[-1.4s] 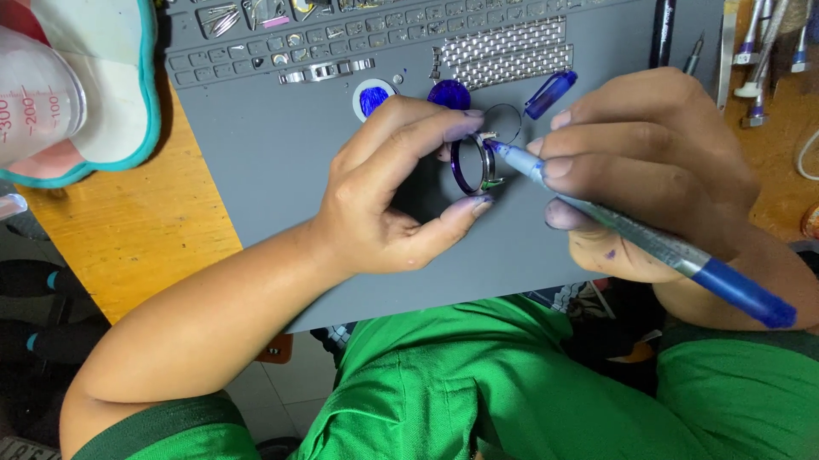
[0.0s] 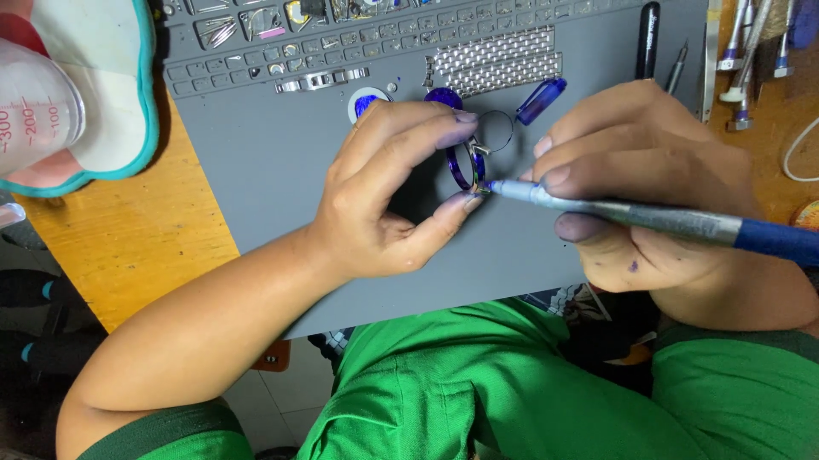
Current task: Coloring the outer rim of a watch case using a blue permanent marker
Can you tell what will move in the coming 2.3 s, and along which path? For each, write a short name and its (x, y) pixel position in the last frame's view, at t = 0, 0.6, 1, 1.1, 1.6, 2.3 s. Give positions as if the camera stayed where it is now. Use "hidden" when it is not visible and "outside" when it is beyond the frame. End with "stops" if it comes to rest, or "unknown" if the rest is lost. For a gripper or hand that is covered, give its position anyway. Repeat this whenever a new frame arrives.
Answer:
blue permanent marker: (653, 218) (653, 216) (655, 211) (655, 210) (657, 201) (651, 206)

